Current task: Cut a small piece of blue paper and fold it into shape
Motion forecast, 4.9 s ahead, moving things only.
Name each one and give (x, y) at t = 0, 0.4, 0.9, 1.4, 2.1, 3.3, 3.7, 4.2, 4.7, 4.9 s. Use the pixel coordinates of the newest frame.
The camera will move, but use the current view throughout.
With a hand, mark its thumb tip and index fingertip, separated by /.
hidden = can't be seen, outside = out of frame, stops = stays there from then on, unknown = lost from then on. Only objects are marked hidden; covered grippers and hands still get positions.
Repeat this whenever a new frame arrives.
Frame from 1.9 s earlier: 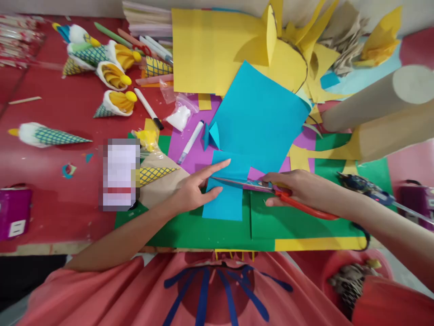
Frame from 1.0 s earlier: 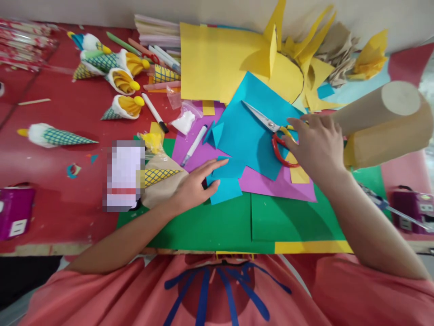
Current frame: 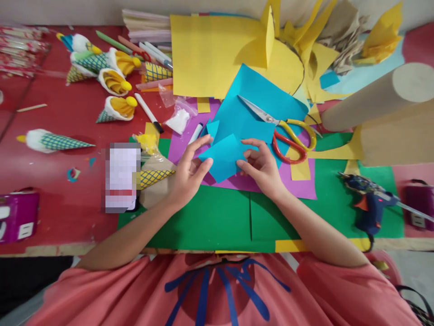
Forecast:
small blue paper square: (222, 158) (225, 158) (229, 159) (226, 170) (222, 168) (221, 170) (221, 169) (221, 170) (226, 169) (226, 169)
left hand: (213, 161)/(210, 137) (207, 157)/(211, 151) (222, 173)/(219, 146) (225, 176)/(222, 153) (225, 173)/(221, 158) (225, 172)/(218, 163) (227, 173)/(218, 163) (228, 173)/(218, 164) (225, 170)/(217, 177) (224, 169)/(216, 177)
right hand: (237, 161)/(242, 143) (243, 159)/(244, 148) (242, 164)/(239, 161) (235, 174)/(230, 166) (231, 171)/(233, 175) (232, 173)/(232, 175) (230, 174)/(232, 174) (233, 170)/(233, 176) (237, 167)/(237, 174) (237, 166)/(237, 174)

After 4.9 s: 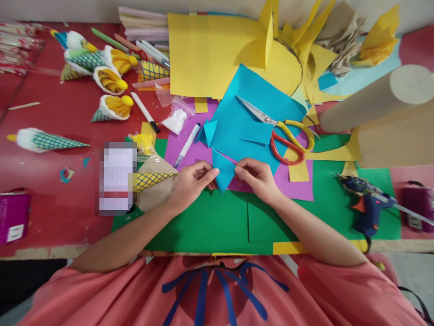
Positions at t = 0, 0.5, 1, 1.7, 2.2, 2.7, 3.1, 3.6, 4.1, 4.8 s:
small blue paper square: (223, 170) (222, 173) (221, 175) (221, 178) (220, 179) (222, 180) (221, 179) (220, 177) (219, 178) (223, 166)
left hand: (221, 170)/(213, 178) (218, 168)/(211, 177) (215, 168)/(208, 176) (212, 164)/(204, 174) (208, 161)/(206, 169) (200, 157)/(202, 174) (211, 166)/(203, 179) (212, 164)/(208, 173) (208, 161)/(199, 175) (216, 166)/(209, 180)

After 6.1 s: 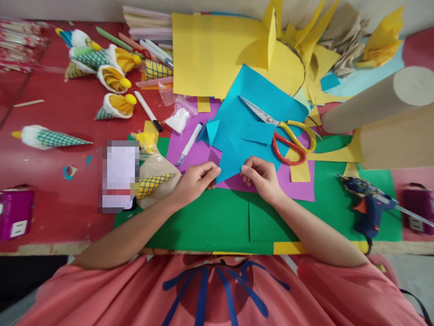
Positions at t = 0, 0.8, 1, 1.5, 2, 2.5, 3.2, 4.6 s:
small blue paper square: (229, 161) (232, 159) (232, 159) (233, 157) (232, 157) (222, 172) (221, 180) (226, 174)
left hand: (221, 169)/(213, 182) (223, 171)/(213, 184) (221, 169)/(212, 184) (221, 170)/(213, 183) (220, 168)/(209, 184) (217, 169)/(207, 182) (213, 168)/(205, 170) (216, 177)/(219, 156)
right hand: (240, 166)/(246, 175) (243, 163)/(248, 172) (243, 163)/(248, 173) (245, 161)/(249, 171) (245, 162)/(249, 172) (234, 175)/(239, 183) (233, 176)/(237, 183) (232, 173)/(238, 178)

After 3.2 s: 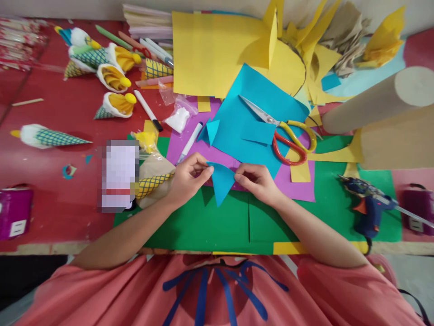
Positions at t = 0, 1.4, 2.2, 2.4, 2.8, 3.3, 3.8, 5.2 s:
small blue paper square: (221, 180) (226, 174) (223, 175) (226, 169) (226, 177) (229, 179) (224, 164) (227, 170)
left hand: (213, 168)/(205, 170) (216, 177)/(220, 156) (216, 172)/(215, 149) (220, 173)/(220, 156) (219, 173)/(222, 167) (219, 176)/(223, 176) (213, 165)/(212, 151) (216, 172)/(220, 155)
right hand: (233, 176)/(237, 184) (232, 173)/(238, 178) (232, 173)/(232, 169) (237, 168)/(239, 164) (237, 170)/(231, 169) (240, 171)/(232, 173) (246, 167)/(233, 159) (233, 172)/(242, 161)

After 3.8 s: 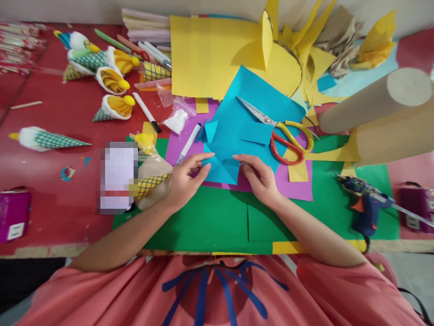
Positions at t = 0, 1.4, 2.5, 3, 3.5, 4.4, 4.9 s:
left hand: (211, 166)/(211, 152) (215, 172)/(218, 155) (214, 168)/(217, 160) (214, 168)/(220, 160) (214, 168)/(218, 160) (213, 168)/(215, 153) (213, 168)/(215, 154)
right hand: (244, 167)/(231, 159) (231, 172)/(240, 162) (233, 169)/(228, 163) (234, 168)/(229, 160) (236, 166)/(232, 158) stops

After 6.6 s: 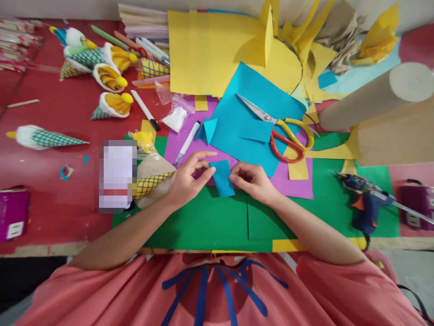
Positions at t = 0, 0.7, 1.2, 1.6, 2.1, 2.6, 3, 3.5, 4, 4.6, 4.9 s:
small blue paper square: (222, 177) (224, 186) (223, 187) (226, 181) (223, 175) (224, 169) (222, 167) (225, 164) (223, 163) (226, 160) (226, 159)
left hand: (215, 169)/(215, 154) (218, 176)/(219, 159) (216, 171)/(217, 157) (218, 173)/(219, 156) (216, 171)/(216, 153) (217, 170)/(213, 148) (216, 170)/(211, 147) (217, 169)/(209, 179) stops
right hand: (228, 177)/(233, 181) (228, 175)/(233, 181) (227, 175)/(233, 182) (232, 168)/(238, 175) (230, 170)/(232, 174) (230, 170)/(233, 176) (228, 172)/(231, 178) (230, 169)/(234, 176) (230, 170)/(233, 178) (231, 169)/(234, 178) (232, 167)/(235, 176)

